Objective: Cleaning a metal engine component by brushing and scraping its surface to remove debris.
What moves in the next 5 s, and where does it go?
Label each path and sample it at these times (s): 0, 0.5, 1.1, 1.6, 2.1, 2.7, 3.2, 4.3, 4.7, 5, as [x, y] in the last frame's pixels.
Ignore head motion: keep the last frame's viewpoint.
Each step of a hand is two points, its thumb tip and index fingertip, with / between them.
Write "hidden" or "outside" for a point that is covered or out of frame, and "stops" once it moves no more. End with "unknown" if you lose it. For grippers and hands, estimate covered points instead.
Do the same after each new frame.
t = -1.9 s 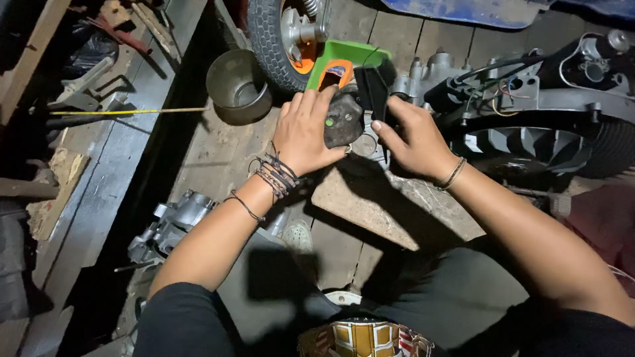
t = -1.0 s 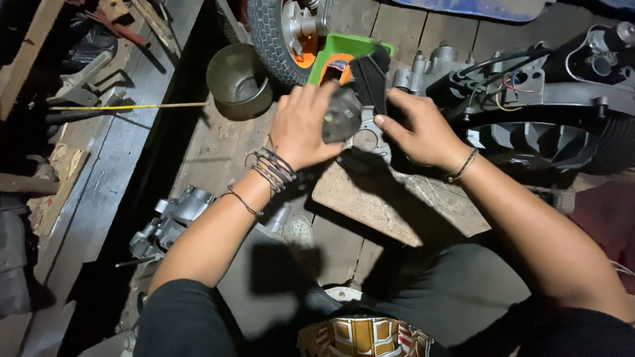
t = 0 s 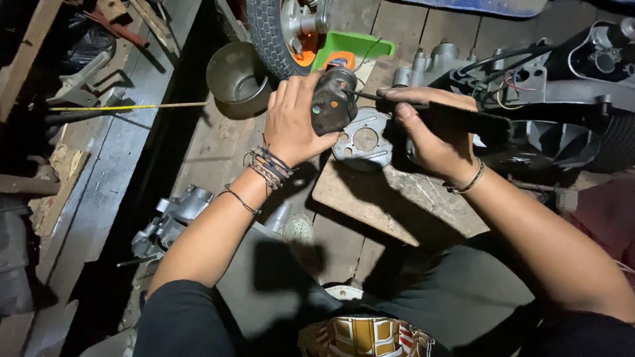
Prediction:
black brush with comb and pointed tail: [449, 115] [456, 110] [465, 100] [461, 100] [459, 103] [466, 102] [474, 107] [513, 88] [453, 71] [393, 82]
left hand: [335, 128]/[322, 71] [336, 131]/[321, 72] [338, 129]/[323, 73] [337, 131]/[320, 73] [340, 136]/[324, 72] [342, 136]/[324, 76] [352, 139]/[331, 76] [343, 134]/[318, 71] [338, 125]/[318, 68] [335, 128]/[324, 69]
right hand: [394, 105]/[386, 98] [394, 99]/[384, 95] [411, 96]/[402, 91] [410, 96]/[401, 91] [408, 99]/[396, 90] [412, 98]/[404, 94] [410, 102]/[403, 99] [458, 78]/[455, 71] [410, 96]/[398, 111] [396, 107]/[395, 119]

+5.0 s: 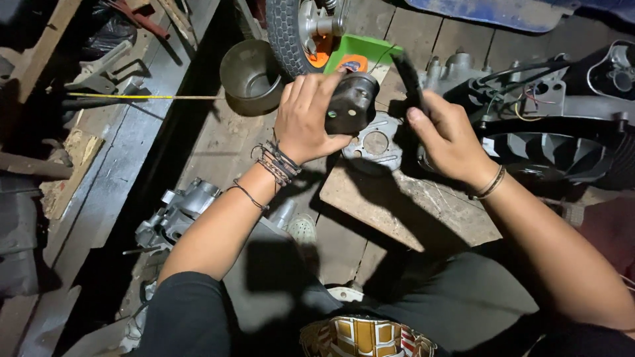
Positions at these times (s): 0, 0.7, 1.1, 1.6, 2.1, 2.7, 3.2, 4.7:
dark metal engine component: [350, 104] [364, 127] [357, 116] [367, 124] [357, 112] [361, 111] [349, 104] [335, 96]
black brush with comb and pointed tail: [412, 87] [389, 98] [390, 93] [391, 92] [389, 92] [398, 83] [401, 99] [380, 100]
left hand: [349, 130]/[343, 70] [354, 156]/[359, 94] [354, 146]/[351, 81] [356, 154]/[360, 90] [352, 142]/[347, 80] [355, 147]/[356, 84] [349, 135]/[343, 72] [348, 111]/[325, 98]
right hand: [413, 112]/[412, 124] [402, 116]/[405, 138] [402, 117]/[407, 139] [403, 112]/[404, 133] [403, 113]/[403, 133] [410, 112]/[406, 122] [417, 105]/[409, 96] [398, 135]/[385, 76]

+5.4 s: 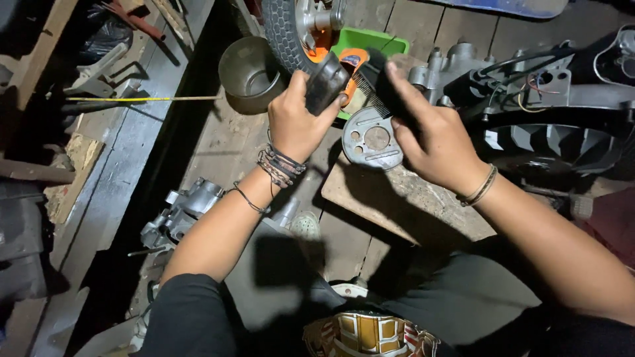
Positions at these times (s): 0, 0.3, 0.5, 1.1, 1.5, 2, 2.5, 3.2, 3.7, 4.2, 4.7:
dark metal engine component: [325, 85] [336, 91] [334, 92] [318, 82] [330, 88] [341, 99] [346, 95] [347, 101] [317, 79] [331, 88] [305, 77]
black brush with comb and pointed tail: [386, 91] [380, 92] [377, 93] [382, 94] [392, 83] [377, 93] [378, 89] [380, 85] [369, 95] [372, 91] [361, 104]
left hand: [340, 97]/[315, 83] [344, 106]/[322, 93] [342, 106]/[320, 92] [330, 92]/[306, 82] [347, 97]/[320, 97] [355, 110]/[335, 102] [355, 111]/[336, 98] [359, 118]/[336, 104] [335, 88]/[309, 84] [341, 103]/[318, 98] [324, 85]/[298, 85]
right hand: [404, 126]/[392, 66] [400, 129]/[385, 68] [398, 130]/[381, 69] [403, 130]/[387, 70] [395, 111]/[390, 81] [377, 121]/[381, 99] [378, 118]/[383, 93] [379, 110]/[383, 93] [378, 123]/[376, 104] [386, 116]/[378, 101] [375, 131]/[372, 120]

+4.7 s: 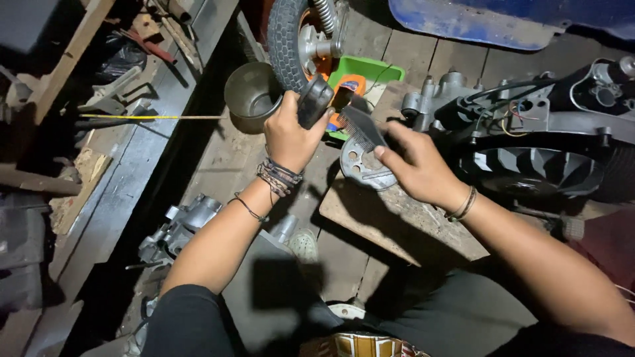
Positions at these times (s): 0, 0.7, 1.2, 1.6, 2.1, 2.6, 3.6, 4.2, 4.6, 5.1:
dark metal engine component: [314, 103] [335, 114] [324, 104] [335, 113] [336, 116] [322, 106] [342, 112] [320, 104] [336, 114] [342, 110]
black brush with comb and pointed tail: [365, 129] [374, 120] [377, 118] [375, 120] [376, 119] [374, 119] [374, 120] [378, 119] [377, 120] [383, 119]
left hand: [330, 110]/[306, 109] [342, 126]/[322, 123] [340, 113]/[317, 111] [343, 124]/[325, 120] [344, 129]/[326, 123] [338, 113]/[315, 115] [341, 134]/[330, 117] [334, 114]/[311, 109] [344, 126]/[323, 122] [347, 133]/[339, 118]
right hand: [377, 154]/[375, 143] [387, 144]/[379, 129] [391, 144]/[385, 123] [387, 144]/[380, 125] [393, 143]/[383, 121] [391, 142]/[385, 119] [395, 150]/[384, 119] [392, 141]/[387, 120] [383, 144]/[377, 131] [384, 141]/[380, 128]

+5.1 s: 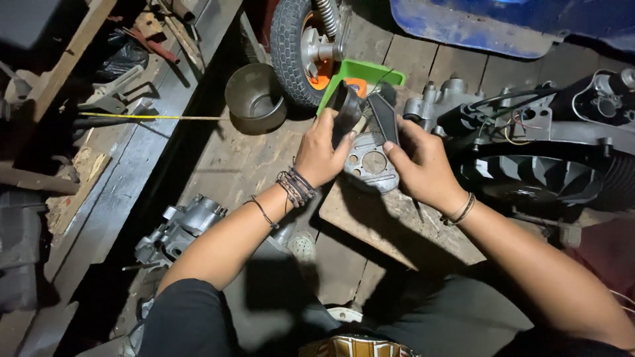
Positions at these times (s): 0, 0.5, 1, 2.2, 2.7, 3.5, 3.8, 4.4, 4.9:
dark metal engine component: [345, 112] [348, 117] [332, 102] [336, 114] [335, 116] [333, 118] [335, 120] [331, 119] [343, 122]
black brush with comb and pointed tail: [386, 122] [397, 117] [373, 132] [415, 184] [407, 187] [418, 177] [425, 172] [461, 107] [383, 132]
left hand: [350, 135]/[342, 121] [369, 146]/[362, 133] [344, 127]/[337, 114] [346, 127]/[335, 118] [347, 128]/[334, 125] [339, 130]/[330, 121] [342, 133]/[334, 120] [341, 131]/[330, 119] [355, 136]/[338, 130]
right hand: [387, 144]/[383, 131] [392, 133]/[390, 126] [370, 153]/[366, 137] [390, 174]/[377, 157] [384, 167]/[373, 161] [392, 153]/[385, 148] [393, 152]/[387, 147] [434, 124]/[418, 135] [380, 145]/[396, 170]

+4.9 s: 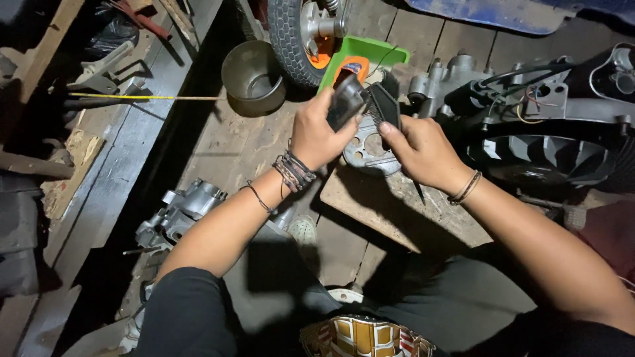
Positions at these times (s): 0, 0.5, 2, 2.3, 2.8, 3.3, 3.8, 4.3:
dark metal engine component: [345, 102] [331, 103] [352, 105] [359, 105] [370, 113] [361, 92] [349, 102] [357, 108]
black brush with comb and pointed tail: [387, 112] [387, 116] [385, 101] [392, 97] [397, 77] [424, 47] [387, 69] [383, 95]
left hand: [357, 117]/[339, 110] [341, 104]/[330, 87] [363, 125]/[352, 99] [366, 123]/[358, 107] [370, 132]/[365, 119] [371, 113]/[360, 85] [355, 119]/[346, 93] [366, 125]/[363, 96]
right hand: [384, 126]/[400, 152] [386, 135]/[400, 147] [387, 121]/[396, 138] [393, 117]/[402, 136] [400, 98]/[409, 120] [413, 83]/[412, 94] [386, 98]/[401, 90] [395, 113]/[385, 88]

